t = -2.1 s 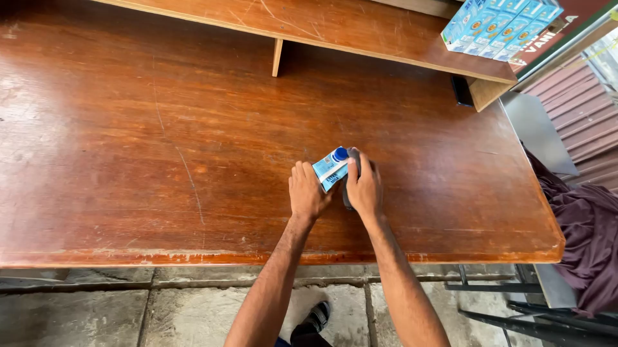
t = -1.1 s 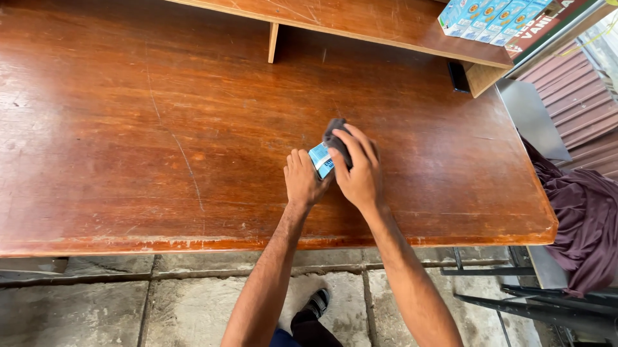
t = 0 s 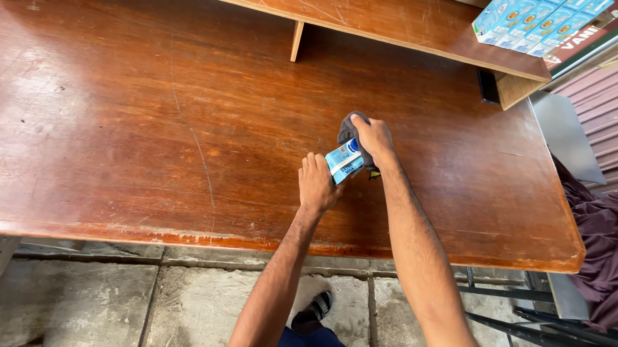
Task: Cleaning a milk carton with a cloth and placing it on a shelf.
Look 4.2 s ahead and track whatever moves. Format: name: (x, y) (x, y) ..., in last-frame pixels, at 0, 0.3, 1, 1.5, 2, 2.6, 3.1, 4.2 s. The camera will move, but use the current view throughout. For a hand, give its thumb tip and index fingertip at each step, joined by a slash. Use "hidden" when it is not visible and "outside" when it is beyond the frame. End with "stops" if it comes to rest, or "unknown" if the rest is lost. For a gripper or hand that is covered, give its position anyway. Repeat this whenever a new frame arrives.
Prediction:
light blue milk carton: (344, 162) (346, 163) (339, 166) (326, 181) (323, 170) (294, 158) (284, 158) (282, 150)
dark gray cloth: (355, 137) (363, 149) (363, 171) (341, 157) (341, 140) (294, 132) (293, 140) (292, 130)
left hand: (346, 185)/(324, 163) (345, 188)/(325, 162) (336, 191)/(322, 169) (327, 143)/(323, 121) (324, 121)/(320, 126) (268, 122)/(258, 126) (305, 173)/(267, 145) (298, 157)/(264, 153)
right hand: (348, 121)/(352, 130) (360, 131)/(358, 142) (350, 182)/(355, 167) (342, 167)/(338, 158) (342, 145)/(340, 128) (303, 151)/(295, 124) (301, 142)/(292, 128) (298, 130)/(289, 121)

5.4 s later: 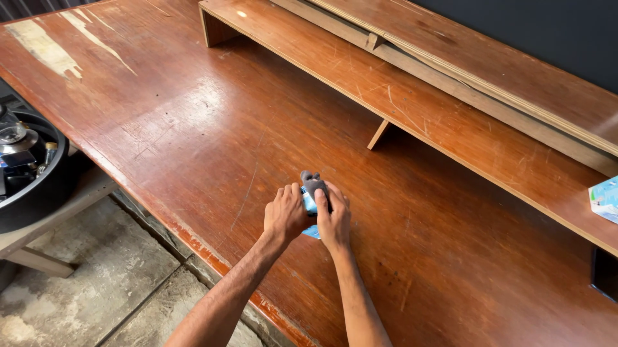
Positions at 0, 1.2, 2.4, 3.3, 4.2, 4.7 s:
light blue milk carton: (310, 207) (296, 198) (285, 174) (289, 175) (303, 176) (301, 180)
dark gray cloth: (315, 187) (329, 182) (314, 196) (309, 178) (297, 198) (320, 161)
left hand: (314, 214)/(296, 199) (285, 175)/(276, 173) (286, 156)/(285, 149) (294, 165)/(294, 154) (316, 171)/(320, 155) (312, 185)/(320, 144)
right hand: (318, 190)/(318, 183) (328, 189)/(338, 183) (315, 187)/(322, 192) (310, 167)/(317, 174) (306, 189)/(316, 193) (320, 154)/(327, 157)

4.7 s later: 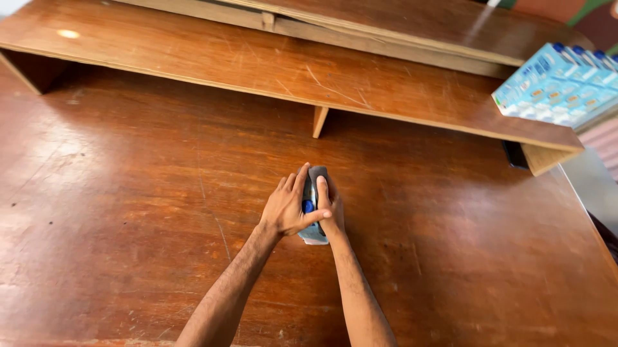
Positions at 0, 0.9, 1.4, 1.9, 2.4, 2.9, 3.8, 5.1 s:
light blue milk carton: (312, 214) (308, 200) (312, 191) (314, 192) (315, 193) (310, 199) (307, 189) (292, 194)
dark gray cloth: (318, 183) (338, 195) (327, 175) (325, 178) (332, 189) (316, 183) (324, 181) (316, 180)
left hand: (330, 215)/(306, 165) (293, 173)/(274, 173) (327, 170)/(298, 185) (307, 177)/(294, 187) (318, 172)/(304, 186) (304, 177)/(295, 191) (301, 170)/(293, 192) (281, 175)/(263, 183)
right hand: (318, 178)/(318, 174) (344, 194)/(340, 189) (330, 180)/(325, 167) (328, 172)/(326, 173) (338, 182)/(329, 176) (319, 172)/(313, 178) (324, 179)/(330, 171) (312, 188)/(316, 179)

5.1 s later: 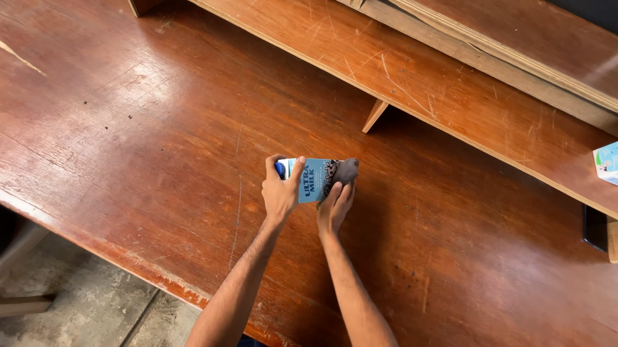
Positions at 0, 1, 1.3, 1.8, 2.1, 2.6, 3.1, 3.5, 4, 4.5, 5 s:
light blue milk carton: (310, 180) (301, 175) (310, 175) (311, 178) (304, 172) (288, 170) (295, 170) (298, 166) (284, 174) (273, 180) (268, 197)
dark gray cloth: (343, 175) (320, 157) (328, 161) (340, 176) (325, 176) (309, 153) (325, 157) (300, 157) (301, 154) (308, 160) (302, 171)
left hand: (305, 157)/(287, 159) (302, 157)/(279, 156) (304, 164)/(298, 146) (322, 165)/(300, 155) (314, 145)/(293, 156) (277, 138)/(261, 157) (279, 150)/(270, 162) (283, 148)/(274, 162) (274, 163)/(261, 168) (253, 185)/(243, 166) (295, 209)/(276, 179)
right hand: (334, 181)/(343, 175) (324, 154)/(326, 149) (334, 155)/(336, 155) (346, 176)/(344, 177) (325, 181)/(328, 169) (312, 160)/(311, 158) (329, 162)/(331, 160) (301, 171)/(300, 162) (310, 156)/(308, 152) (317, 158)/(315, 155) (316, 169)/(311, 172)

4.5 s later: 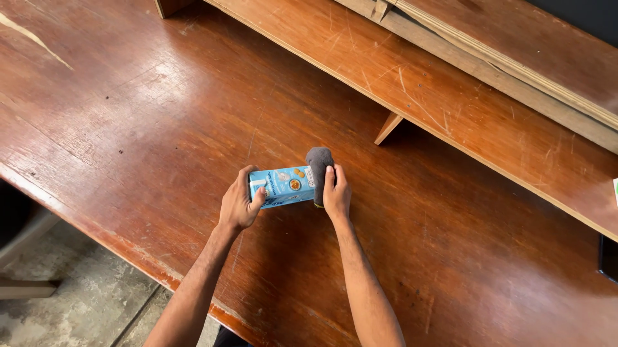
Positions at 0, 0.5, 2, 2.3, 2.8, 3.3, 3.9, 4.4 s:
light blue milk carton: (283, 187) (277, 204) (278, 246) (278, 240) (271, 248) (276, 252) (276, 240) (270, 254)
dark gray cloth: (320, 170) (313, 180) (311, 202) (311, 206) (294, 197) (302, 199) (306, 197) (292, 205)
left hand: (263, 191)/(255, 171) (303, 218)/(286, 186) (283, 240)/(276, 228) (277, 218)/(270, 217) (268, 203)/(261, 174) (272, 212)/(270, 186) (268, 202)/(269, 189) (259, 211)/(275, 222)
right hand: (328, 169)/(326, 165) (326, 180)/(321, 182) (314, 179)/(309, 189) (313, 187)/(313, 184) (276, 210)/(282, 183) (289, 176)/(292, 188) (315, 179)/(321, 176) (301, 192)/(293, 187)

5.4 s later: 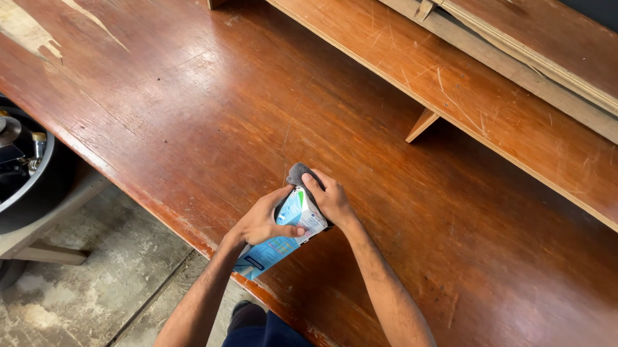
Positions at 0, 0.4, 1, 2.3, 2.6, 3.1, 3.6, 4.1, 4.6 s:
light blue milk carton: (280, 234) (261, 217) (261, 222) (280, 242) (296, 221) (296, 212) (320, 191) (303, 179) (300, 180)
dark gray cloth: (304, 183) (306, 201) (299, 182) (313, 202) (321, 198) (317, 207) (336, 174) (324, 181) (321, 192)
left hand: (303, 236)/(293, 193) (291, 222)/(272, 171) (300, 233)/(280, 177) (285, 227)/(297, 205) (290, 191)/(296, 193) (296, 172)/(306, 181) (314, 185)/(314, 155) (302, 167)/(300, 159) (298, 167)/(296, 160)
right hand: (301, 176)/(294, 176) (302, 194)/(299, 189) (290, 179)/(288, 172) (314, 167)/(294, 176) (319, 177)/(324, 183) (280, 239)/(312, 187) (338, 154)/(335, 158) (322, 164)/(324, 165) (320, 184)/(324, 177)

